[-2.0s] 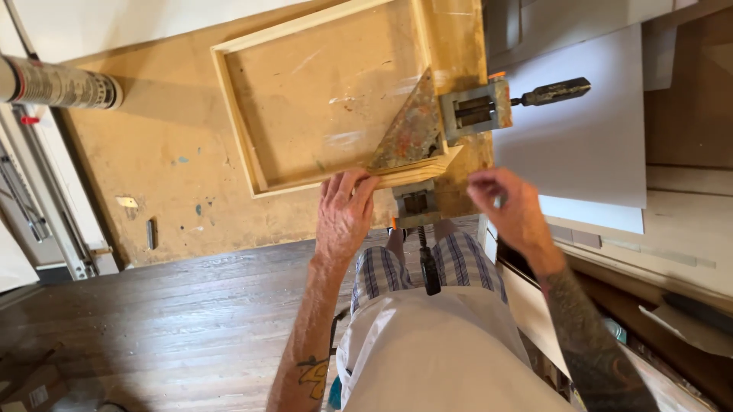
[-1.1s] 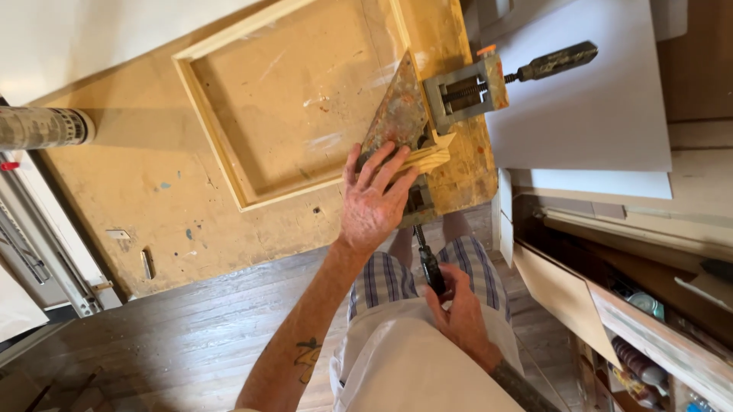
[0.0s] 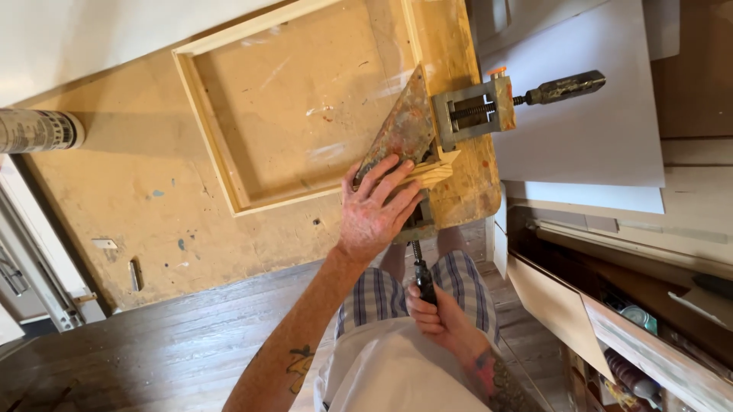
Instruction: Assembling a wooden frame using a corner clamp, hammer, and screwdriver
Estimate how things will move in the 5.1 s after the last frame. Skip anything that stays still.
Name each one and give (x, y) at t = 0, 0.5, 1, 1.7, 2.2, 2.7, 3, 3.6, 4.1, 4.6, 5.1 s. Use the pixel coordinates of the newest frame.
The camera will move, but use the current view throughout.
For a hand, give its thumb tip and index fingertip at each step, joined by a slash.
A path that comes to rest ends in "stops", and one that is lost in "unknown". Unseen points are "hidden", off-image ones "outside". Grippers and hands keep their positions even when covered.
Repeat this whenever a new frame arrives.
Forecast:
black clamp screw handle: (425, 285) (432, 287) (443, 295) (444, 287) (444, 287) (444, 287) (444, 287) (444, 287) (444, 287) (445, 284) (439, 287)
black clamp screw handle: (567, 87) (567, 87) (567, 87) (567, 87) (561, 72) (561, 76) (557, 76) (540, 86) (535, 81) (558, 82) (558, 82)
short mitred wood strip: (424, 173) (427, 175) (434, 179) (439, 175) (441, 173) (448, 166) (448, 165) (447, 169) (438, 174) (430, 179) (431, 177)
rectangular wooden frame: (304, 101) (305, 102) (304, 118) (312, 107) (313, 108) (315, 105) (315, 104) (310, 115) (302, 112) (301, 115) (318, 109)
left hand: (422, 191)/(419, 184) (423, 192)/(422, 183) (431, 196)/(428, 184) (441, 198)/(446, 160) (441, 198)/(442, 154) (435, 186)/(444, 157) (436, 185)/(444, 157) (435, 189)/(441, 160) (434, 193)/(437, 162) (432, 189)/(435, 158) (436, 189)/(441, 160)
right hand: (430, 277)/(417, 295) (434, 260)/(418, 291) (437, 269)/(452, 267) (382, 19)/outside (565, 54)/(550, 79) (556, 55)/(572, 96) (564, 71)/(577, 88) (516, 103)/(531, 85) (517, 110)/(536, 93) (439, 269)/(428, 290) (441, 287)/(445, 274)

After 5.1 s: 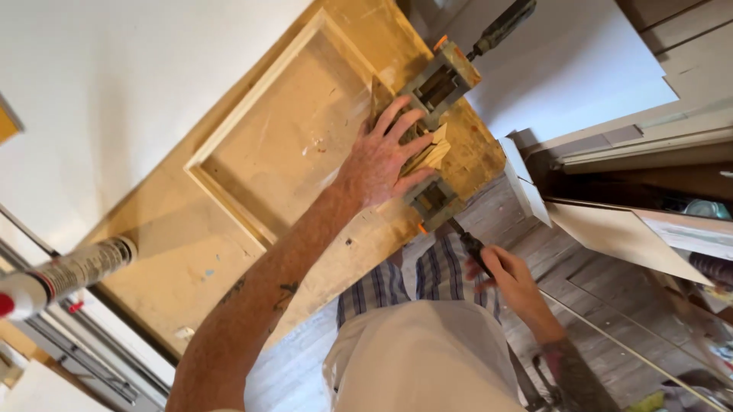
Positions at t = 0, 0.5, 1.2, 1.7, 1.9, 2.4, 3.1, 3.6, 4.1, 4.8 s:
black clamp screw handle: (478, 254) (495, 254) stops
short mitred wood strip: (424, 159) (428, 160) (403, 188) (402, 189) (401, 187) (408, 181) (418, 171) (414, 182) stops
rectangular wooden frame: (304, 143) (311, 145) (309, 135) (314, 134) (315, 132) (337, 124) (350, 124) (351, 134) (359, 129) (364, 127)
left hand: (433, 167)/(427, 140) (420, 169)/(418, 126) (356, 221)/(357, 208) (358, 215)/(359, 205) (358, 214)/(359, 204) (426, 162)/(441, 132) (415, 170)/(447, 140) (425, 175)/(442, 145) (428, 173)/(445, 143) (429, 169)/(448, 140)
right hand: (480, 253)/(478, 241) (410, 214)/(444, 155) (407, 200)/(425, 164) (410, 199)/(425, 163) (410, 198)/(425, 161) (408, 199)/(427, 160) (408, 207)/(425, 164) (411, 227)/(426, 209) (370, 217)/(375, 207) (365, 231)/(376, 213)

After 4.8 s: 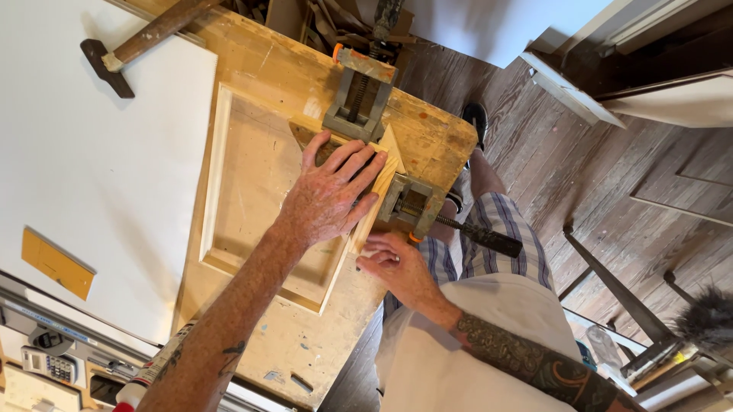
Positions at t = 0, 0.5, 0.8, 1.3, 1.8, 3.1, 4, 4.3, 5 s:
right hand: (355, 266)/(367, 238) (339, 260)/(348, 243) (342, 259)/(348, 243) (346, 264)/(353, 245) (392, 286)/(392, 260) (350, 246)/(366, 228) (504, 232)/(501, 253) (492, 252)/(488, 228) (430, 188)/(423, 140)

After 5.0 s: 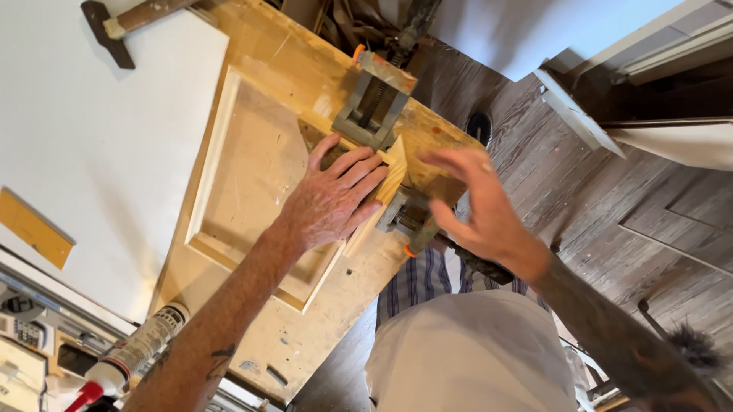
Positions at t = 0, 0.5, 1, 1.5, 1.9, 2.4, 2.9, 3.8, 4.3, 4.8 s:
black clamp screw handle: (486, 268) (486, 268) (486, 268) (486, 268) (471, 259) (455, 264) (472, 280) (466, 299) stops
black clamp screw handle: (419, 21) (419, 21) (419, 21) (419, 21) (419, 21) (419, 21) (444, 1) (423, 40) (421, 24) (421, 24)
short mitred wood strip: (379, 201) (378, 198) (388, 189) (389, 186) (383, 195) (366, 217) (349, 240) stops
rectangular wooden frame: (283, 191) (278, 187) (281, 186) (278, 183) (274, 188) (263, 203) stops
small nail: hidden hidden hidden hidden hidden hidden hidden hidden (376, 393) outside
left hand: (383, 203)/(386, 170) (384, 201)/(383, 170) (383, 199)/(387, 165) (380, 201)/(385, 164) (385, 200)/(390, 164) (388, 194)/(393, 164) (481, 257)/(492, 261) (348, 273)/(341, 265) (388, 371)/(381, 353) outside
right hand: (432, 204)/(431, 154) (417, 189)/(421, 141) (417, 160)/(414, 139) (469, 213)/(470, 197) (452, 275)/(474, 242) (444, 280)/(480, 268) (436, 46)/(458, 11) (412, 62)/(400, 53) outside outside

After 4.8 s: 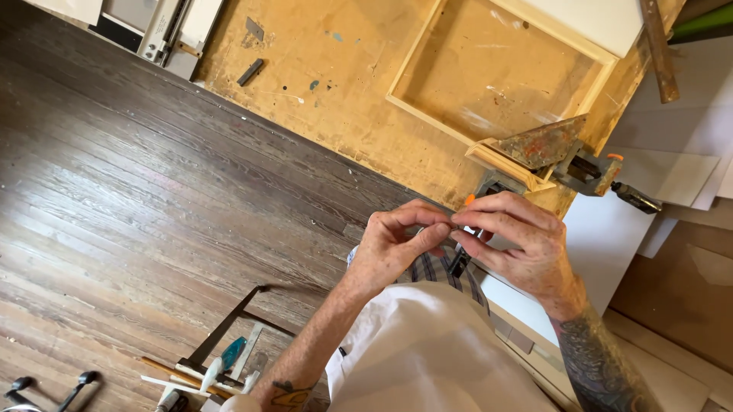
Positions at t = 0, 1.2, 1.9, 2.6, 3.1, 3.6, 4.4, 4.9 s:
wooden-handled hammer: (656, 44) (656, 44) (656, 44) (656, 44) (656, 44) (636, 137) (615, 235) (602, 236)
small nail: (451, 224) (448, 239) (484, 198) (550, 207) hidden hidden hidden hidden
left hand: (448, 232)/(453, 224) (444, 246)/(447, 236) (373, 139)/(377, 129) (545, 209)/(545, 205) (546, 176)/(547, 178) (544, 178)/(548, 179) (530, 188)/(533, 186) (533, 184)/(533, 184)
right hand: (452, 232)/(453, 219) (449, 249)/(450, 241) (491, 200)/(485, 201) (556, 211)/(554, 204) unknown

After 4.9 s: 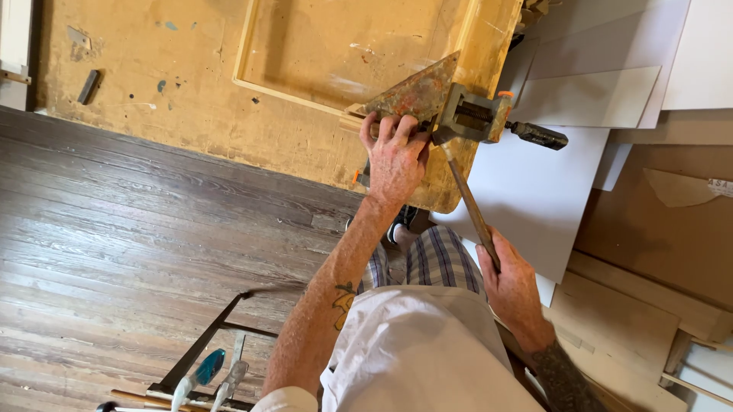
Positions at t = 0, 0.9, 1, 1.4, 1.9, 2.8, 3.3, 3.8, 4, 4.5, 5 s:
wooden-handled hammer: (464, 189) (556, 189) (536, 196) (480, 191) (464, 191) (468, 196) (490, 174) outside outside stops
black clamp screw handle: (360, 245) (360, 245) (360, 245) (360, 245) (360, 245) (360, 245) (360, 245) (371, 222) (372, 220) (392, 248) (378, 252)
left hand: (424, 140)/(422, 140) (438, 154)/(426, 89) (438, 151)/(422, 87) (437, 149)/(424, 87) (427, 151)/(424, 89) (416, 151)/(425, 90) (415, 152)/(424, 87) (393, 223)/(362, 212) (386, 214)/(370, 231) (411, 234)/(393, 258) (365, 239)/(395, 250)
right hand: (476, 248)/(483, 229) (531, 262)/(534, 235) (514, 258)/(510, 241) (491, 244)/(487, 240) (488, 244)/(490, 240) (484, 238)/(491, 236) (504, 230)/(500, 225) outside (540, 99)/(536, 89) (514, 137)/(536, 120) (541, 144)/(556, 127)

